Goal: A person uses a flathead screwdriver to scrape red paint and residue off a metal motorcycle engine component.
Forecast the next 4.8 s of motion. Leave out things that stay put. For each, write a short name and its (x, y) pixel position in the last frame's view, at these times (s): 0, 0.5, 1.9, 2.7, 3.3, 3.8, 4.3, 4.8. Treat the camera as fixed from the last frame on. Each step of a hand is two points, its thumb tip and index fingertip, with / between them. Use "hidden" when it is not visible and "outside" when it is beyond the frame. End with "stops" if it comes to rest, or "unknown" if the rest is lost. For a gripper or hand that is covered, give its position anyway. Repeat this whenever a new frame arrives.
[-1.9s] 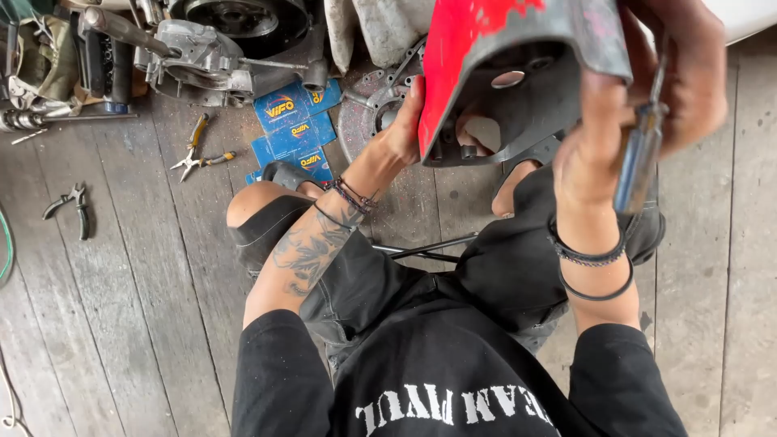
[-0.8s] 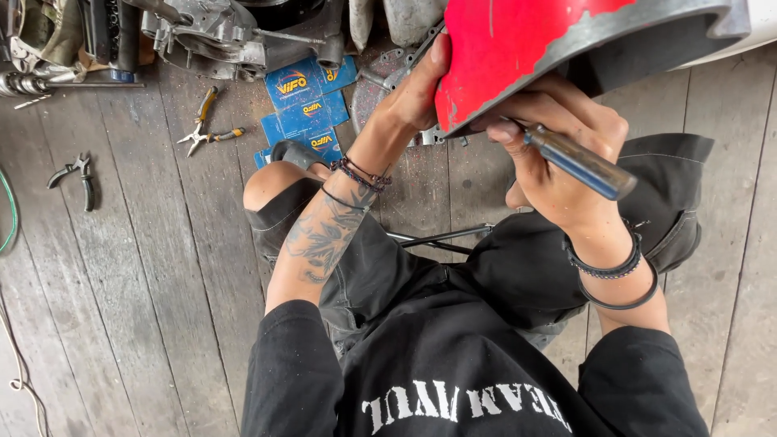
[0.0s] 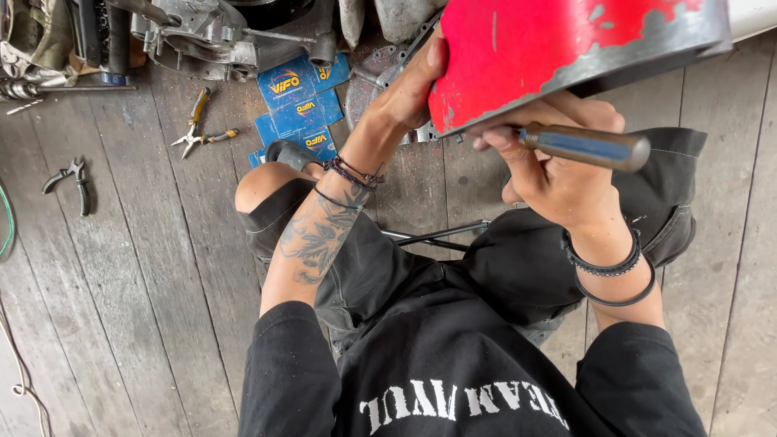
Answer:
red-painted metal housing: (559, 51) (558, 48) (554, 57) (526, 53) (542, 54) (510, 53) (507, 46) outside
blue-handled flathead screwdriver: (552, 138) (557, 141) (543, 145) (560, 142) (574, 140) (596, 141) (619, 135) (459, 172)
left hand: (439, 51)/(494, 24) (440, 46)/(492, 21) (434, 58)/(498, 49) (420, 37)/(497, 78) (421, 45)/(494, 74) (398, 37)/(496, 93) (385, 51)/(465, 41) (406, 55)/(453, 18)
right hand: (493, 124)/(488, 146) (500, 115)/(493, 123) (488, 122)/(507, 136) (498, 116)/(477, 124) (512, 116)/(484, 136) (533, 120)/(507, 132) (550, 122)/(529, 147) (479, 159)/(478, 159)

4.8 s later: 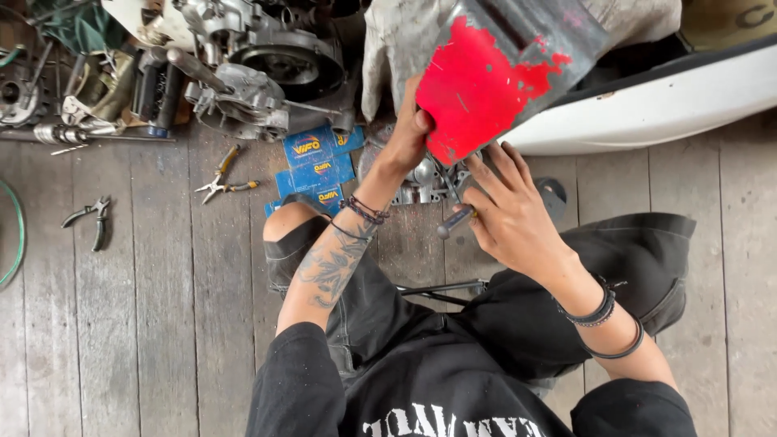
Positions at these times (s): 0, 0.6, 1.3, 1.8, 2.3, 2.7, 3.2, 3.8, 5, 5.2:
red-painted metal housing: (504, 70) (456, 66) (405, 79) (450, 85) (431, 90) (461, 97) (530, 105) (533, 171) (506, 154) (521, 161)
blue-handled flathead screwdriver: (459, 214) (500, 225) (561, 161) (587, 180) (584, 174) (589, 172) (596, 169) (630, 200) hidden hidden
left hand: (423, 121)/(456, 101) (393, 99)/(438, 88) (357, 70)/(466, 80) (374, 82)/(440, 74) (384, 80)/(488, 99) (392, 79)/(479, 86) (491, 165)/(479, 92) (473, 251)/(508, 114) (466, 111)/(468, 84) (527, 164)/(507, 94)
right hand: (475, 205)/(474, 204) (482, 199)/(468, 213) (532, 148)/(536, 154) (552, 163)/(556, 191) (550, 162)/(544, 179) (555, 161)/(538, 177) (542, 180)/(553, 165) (582, 203)/(594, 178) (585, 204)/(582, 195) (587, 227)/(585, 220)

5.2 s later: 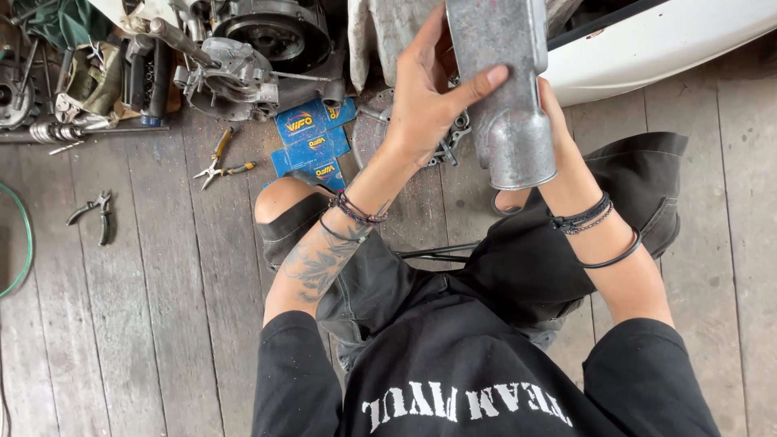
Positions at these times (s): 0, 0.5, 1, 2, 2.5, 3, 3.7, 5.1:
red-painted metal housing: (504, 87) (517, 80) (523, 64) (528, 49) (439, 46) outside (571, 65) (552, 93)
blue-handled flathead screwdriver: hidden hidden hidden (642, 17) (676, 56) (714, 59) (655, 49) (632, 66)
left hand: (504, 68)/(480, 2) (524, 58)/(509, 50) outside/(453, 52) outside/(486, 8) outside/(525, 1) (427, 42)/outside (558, 93)/(514, 60) (526, 130)/(520, 89)
right hand: (578, 157)/(576, 152) (581, 160)/(577, 165) (572, 51)/(565, 74) (605, 23)/(602, 33) (679, 21)/(623, 82) (726, 21)/(615, 35) (666, 24)/(623, 28) (624, 44)/(577, 30)

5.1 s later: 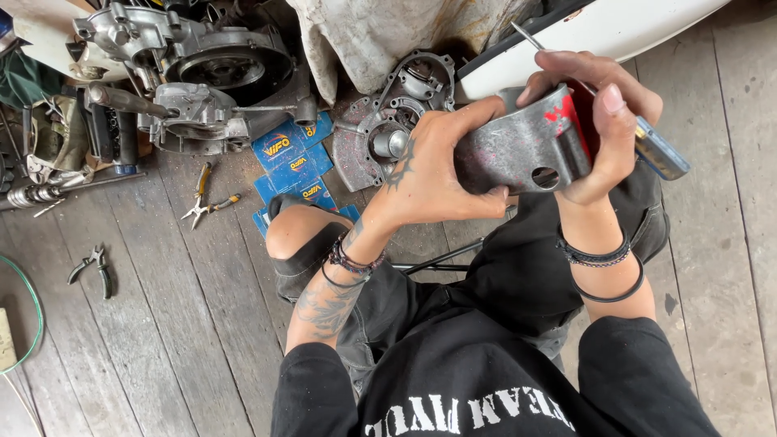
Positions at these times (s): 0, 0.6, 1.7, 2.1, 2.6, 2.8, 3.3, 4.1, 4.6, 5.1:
left hand: (504, 191)/(492, 147) (500, 198)/(500, 144) (488, 189)/(505, 122) (490, 206)/(506, 130) (491, 209)/(504, 110) (487, 210)/(501, 110) (489, 211)/(500, 110) (510, 127)/(506, 139) (509, 178)/(488, 141) (506, 176)/(482, 142)
right hand: (604, 93)/(549, 69) (599, 96)/(539, 71) (598, 85)/(540, 76) (603, 80)/(542, 75) (609, 76)/(541, 71) (612, 77)/(542, 78) (612, 75)/(539, 71) (616, 74)/(542, 76) (604, 77)/(538, 79) (606, 75)/(539, 80)

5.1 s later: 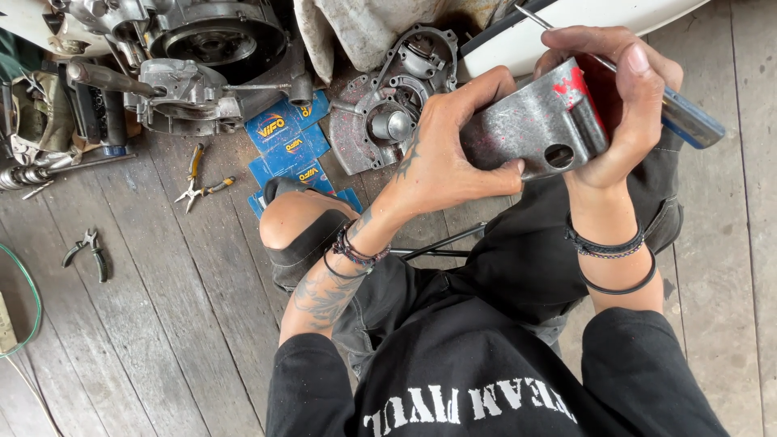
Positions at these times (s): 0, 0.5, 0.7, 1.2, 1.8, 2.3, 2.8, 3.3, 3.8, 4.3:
red-painted metal housing: (537, 124) (538, 123) (537, 124) (556, 137) (551, 139) (553, 139) (555, 137) (550, 137) (557, 135) (557, 135)
blue-handled flathead screwdriver: (646, 90) (646, 90) (643, 89) (671, 73) (664, 77) (667, 77) (666, 75) (666, 76) (667, 72) (657, 58)
left hand: (517, 166)/(492, 128) (520, 170)/(495, 126) (534, 171)/(498, 126) (503, 174)/(539, 101) (494, 187)/(536, 128) (504, 176)/(542, 123) (503, 179)/(541, 116) (497, 188)/(538, 123) (503, 191)/(542, 115) (498, 191)/(549, 80)
right hand: (633, 54)/(556, 59) (632, 54)/(555, 56) (632, 53)/(550, 52) (668, 36)/(568, 50) (649, 40)/(558, 52) (654, 41)/(559, 54) (658, 38)/(560, 48) (652, 41)/(559, 52) (660, 34)/(561, 46) (656, 16)/(565, 36)

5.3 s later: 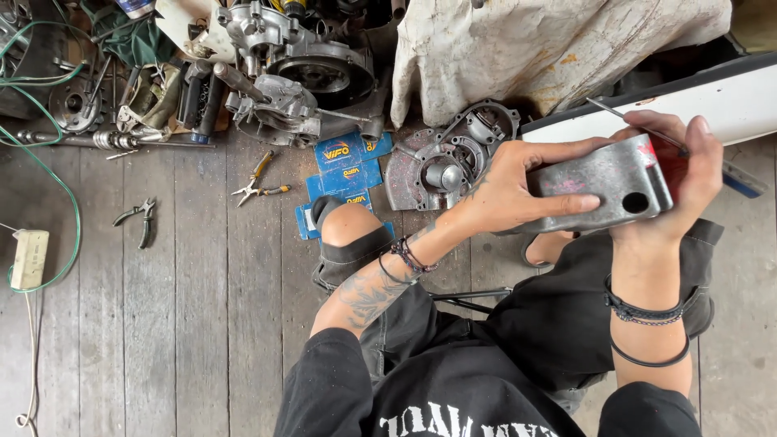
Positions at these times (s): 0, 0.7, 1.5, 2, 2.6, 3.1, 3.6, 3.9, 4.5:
red-painted metal housing: (595, 185) (570, 186) (572, 190) (496, 182) (342, 160) (272, 172) (299, 168) (327, 169) (335, 145)
blue-handled flathead screwdriver: (692, 153) (675, 160) (675, 165) (597, 148) (493, 103) (406, 116) (383, 134) (379, 148) (378, 141)
left hand: (596, 203)/(604, 141) (548, 125)/(563, 139) (556, 133)/(568, 133) (460, 108)/(491, 136) (341, 169)/(345, 141) (250, 161)/(275, 183) (271, 139)/(304, 133) (297, 128)/(319, 149) (342, 136)/(340, 119)
right hand: (697, 124)/(629, 123) (678, 127)/(613, 136) (675, 132)/(615, 143) (582, 114)/(532, 129) (445, 72)/(425, 70) (356, 99)/(344, 82) (345, 130)/(346, 108) (341, 143)/(340, 122) (342, 136)/(342, 121)

